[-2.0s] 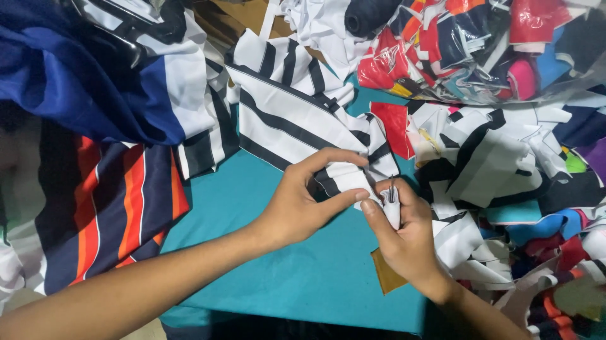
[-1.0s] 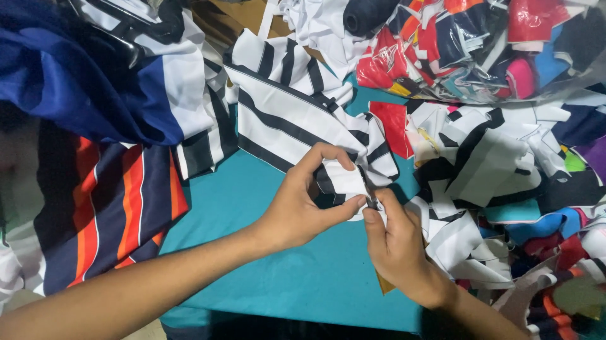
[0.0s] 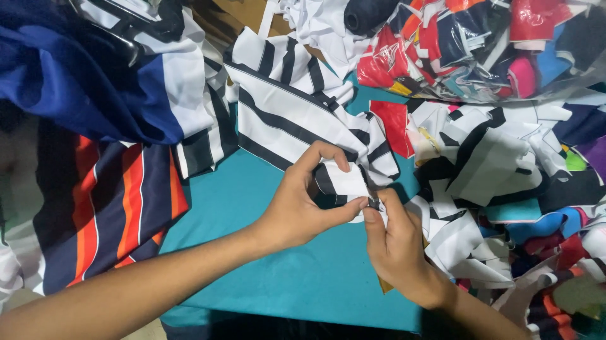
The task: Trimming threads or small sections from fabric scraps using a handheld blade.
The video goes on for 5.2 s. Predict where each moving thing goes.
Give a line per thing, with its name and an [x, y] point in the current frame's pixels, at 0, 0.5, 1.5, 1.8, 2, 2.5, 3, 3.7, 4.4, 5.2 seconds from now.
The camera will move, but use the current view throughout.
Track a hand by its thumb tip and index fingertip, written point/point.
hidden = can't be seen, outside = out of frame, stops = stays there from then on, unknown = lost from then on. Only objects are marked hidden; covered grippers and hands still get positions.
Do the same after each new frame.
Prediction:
white cloth-wrapped thread snips: [383, 212] [383, 214] [383, 214] [383, 213] [383, 214] [383, 214] [383, 214] [383, 214] [383, 214] [393, 204]
left hand: [362, 197]/[343, 171] [363, 201]/[341, 175] [365, 203]/[336, 180] [364, 200]/[335, 179] [364, 201]/[335, 180] [365, 201]/[335, 180] [364, 204]/[332, 183] [365, 204]/[332, 188] [364, 206]/[334, 190] [359, 180]/[335, 171]
right hand: [370, 210]/[369, 207] [371, 211]/[367, 209] [371, 211]/[369, 214] [370, 210]/[369, 211] [371, 209]/[370, 212] [373, 211]/[369, 213] [372, 210]/[369, 211] [372, 211]/[370, 209] [372, 211]/[369, 209] [371, 198]/[372, 203]

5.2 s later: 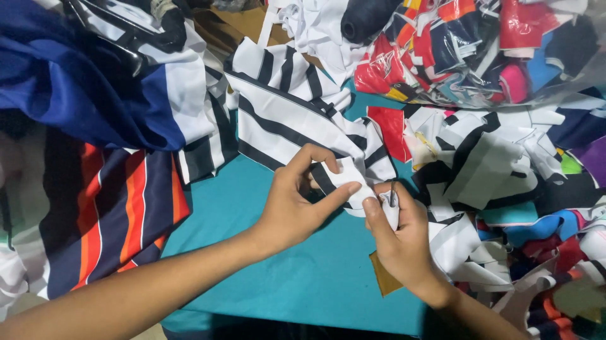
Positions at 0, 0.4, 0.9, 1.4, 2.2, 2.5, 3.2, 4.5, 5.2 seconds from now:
black-and-white striped fabric: [311, 134] [312, 136] [315, 116] [318, 131] stops
white cloth-wrapped thread snips: [390, 208] [394, 205] [372, 244] [393, 197] [403, 192] [396, 198] [396, 197] [379, 212] [379, 213]
left hand: [356, 184]/[333, 176] [364, 197]/[364, 178] [333, 147]/[329, 122] [356, 174]/[352, 114] [358, 182]/[364, 159] [361, 184]/[366, 162] [358, 187]/[367, 174] [355, 187]/[365, 159] [358, 195]/[370, 165]
right hand: [369, 202]/[370, 207] [372, 198]/[372, 207] [349, 256]/[364, 258] [371, 197]/[367, 197] [380, 188]/[373, 183] [370, 199]/[365, 188] [377, 199]/[369, 197] [383, 200]/[359, 216] [380, 198]/[366, 225]

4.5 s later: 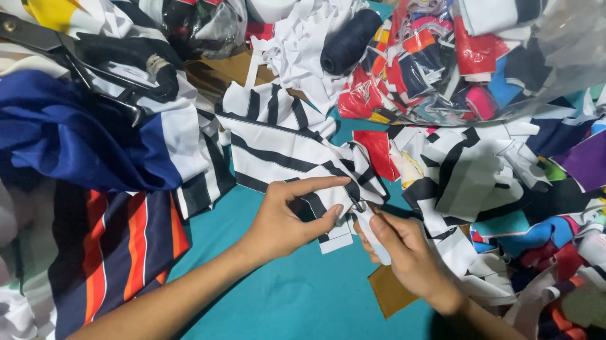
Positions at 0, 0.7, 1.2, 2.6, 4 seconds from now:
left hand: [341, 208]/[349, 182] [345, 216]/[353, 187] [345, 216]/[354, 187] [346, 218]/[355, 186] [347, 221]/[355, 186]
right hand: [372, 219]/[352, 235] [368, 217]/[359, 244] [367, 219]/[361, 243] stops

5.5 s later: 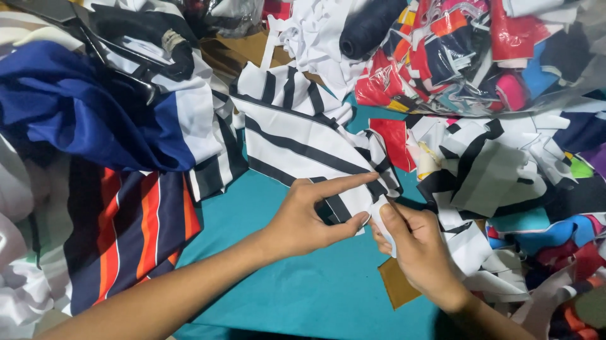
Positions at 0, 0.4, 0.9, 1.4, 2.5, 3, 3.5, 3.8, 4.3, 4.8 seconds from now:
black-and-white striped fabric: [316, 148] [316, 150] [321, 149] [336, 148] [330, 148] stops
left hand: [365, 217]/[374, 176] [364, 218]/[373, 177] [372, 211]/[379, 162] [378, 218]/[384, 164] [368, 219]/[379, 165] stops

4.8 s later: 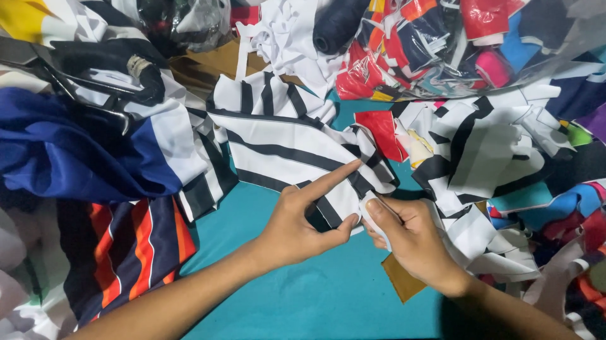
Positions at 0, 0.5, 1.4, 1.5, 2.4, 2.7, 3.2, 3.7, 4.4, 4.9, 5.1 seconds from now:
white cloth-wrapped thread snips: [374, 218] [374, 218] [373, 218] [373, 218] [375, 217] [375, 217] [374, 219] [375, 218] [383, 208] [382, 212] [379, 211]
left hand: [353, 220]/[357, 163] [356, 223]/[359, 163] [356, 224]/[359, 165] [355, 223]/[359, 164] [355, 226]/[362, 166] [355, 226]/[362, 166] [353, 227]/[361, 165] [352, 228]/[363, 165] [349, 201]/[352, 168] [351, 199]/[340, 183] [345, 192]/[337, 172]
right hand: [369, 206]/[377, 236] [369, 204]/[377, 234] [370, 203]/[384, 234] [370, 203]/[386, 236] [372, 200]/[383, 234] [373, 201]/[380, 236] [371, 202]/[390, 236] [372, 202]/[388, 236] [361, 210]/[357, 205] [364, 222]/[373, 229] [368, 215]/[363, 224]

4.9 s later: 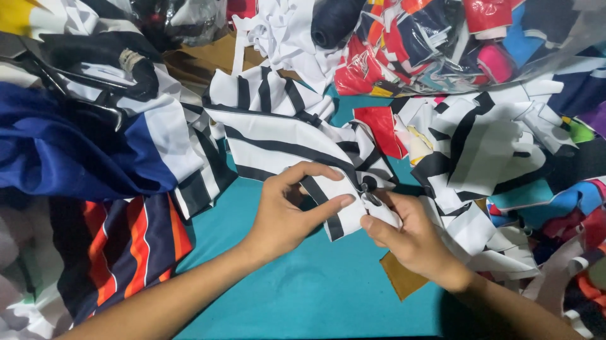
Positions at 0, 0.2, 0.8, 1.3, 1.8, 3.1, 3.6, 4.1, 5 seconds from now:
white cloth-wrapped thread snips: [381, 210] [378, 209] [371, 221] stops
left hand: [350, 197]/[338, 181] [343, 190]/[336, 169] [349, 200]/[344, 169] [346, 199]/[337, 167] [348, 202]/[340, 170] [350, 204]/[341, 172] stops
right hand: [362, 220]/[372, 227] [366, 213]/[361, 222] [373, 204]/[360, 228] [367, 210]/[361, 234] [366, 212]/[365, 237] [368, 211]/[365, 237] [367, 211]/[364, 237] [373, 209]/[362, 235] [372, 212]/[361, 235]

